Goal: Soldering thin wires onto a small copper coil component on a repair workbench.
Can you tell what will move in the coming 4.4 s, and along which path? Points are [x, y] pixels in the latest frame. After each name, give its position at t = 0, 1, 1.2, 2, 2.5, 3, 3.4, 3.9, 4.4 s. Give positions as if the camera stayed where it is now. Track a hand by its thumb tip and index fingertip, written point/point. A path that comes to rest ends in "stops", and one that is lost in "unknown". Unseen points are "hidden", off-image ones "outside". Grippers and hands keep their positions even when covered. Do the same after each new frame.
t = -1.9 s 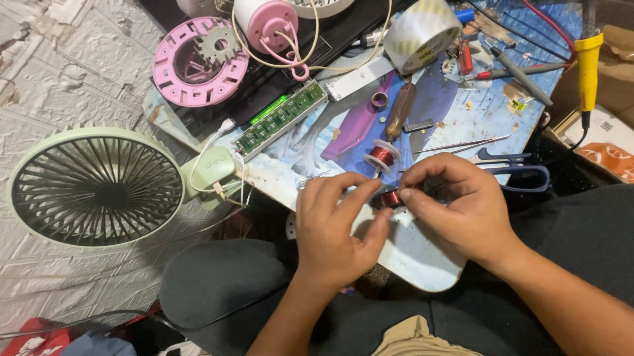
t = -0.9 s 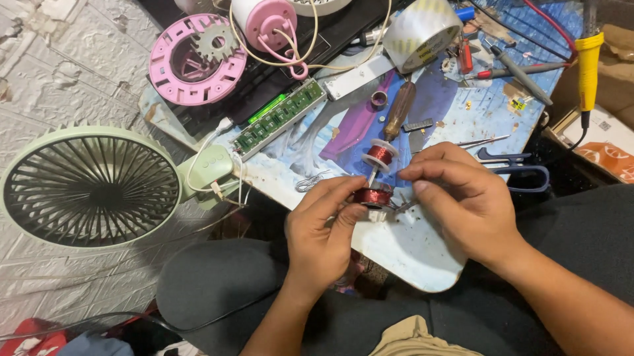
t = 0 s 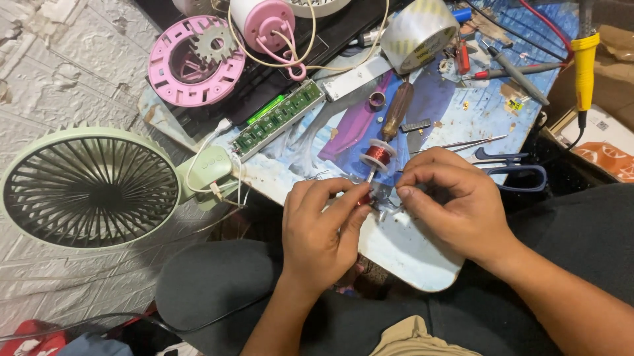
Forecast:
small copper coil component: [366, 199] [367, 202] [367, 203] [376, 203] [382, 202] hidden hidden hidden hidden
left hand: [365, 204]/[366, 186] [352, 208]/[364, 187] [370, 215]/[368, 186] [381, 192]/[382, 193] [371, 187]/[377, 183] [379, 187]/[382, 184] [383, 191]/[387, 189] [382, 195]/[385, 194] [384, 195]/[384, 193]
right hand: [402, 188]/[399, 191] [403, 188]/[402, 190] [402, 192]/[399, 190] [398, 193]/[395, 189] [398, 192]/[410, 191] [392, 199]/[413, 203] [391, 203]/[406, 209] [388, 206]/[403, 210] [394, 205]/[407, 211]

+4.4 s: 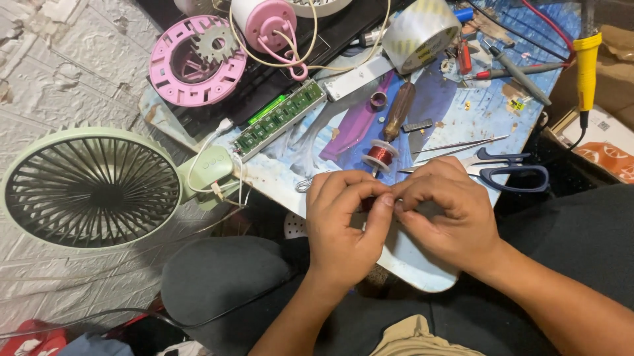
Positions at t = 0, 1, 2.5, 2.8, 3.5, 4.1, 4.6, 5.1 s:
right hand: [395, 205]/[408, 212] [397, 205]/[408, 208] [405, 192]/[401, 196] [403, 193]/[399, 194] [402, 199]/[396, 193] [400, 198]/[396, 195] [400, 199]/[394, 196] [400, 201]/[397, 200]

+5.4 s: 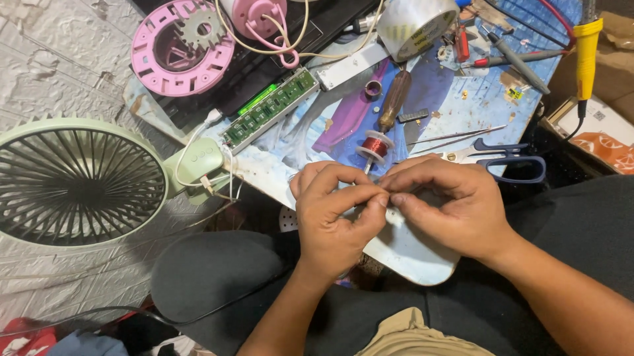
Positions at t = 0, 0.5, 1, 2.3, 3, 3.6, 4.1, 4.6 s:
right hand: [396, 198]/[393, 191] [396, 200]/[393, 194] [398, 194]/[391, 193] [394, 192]/[394, 189] [394, 194]/[396, 190] [397, 194]/[398, 193] [410, 197]/[407, 191] [400, 193]/[401, 192]

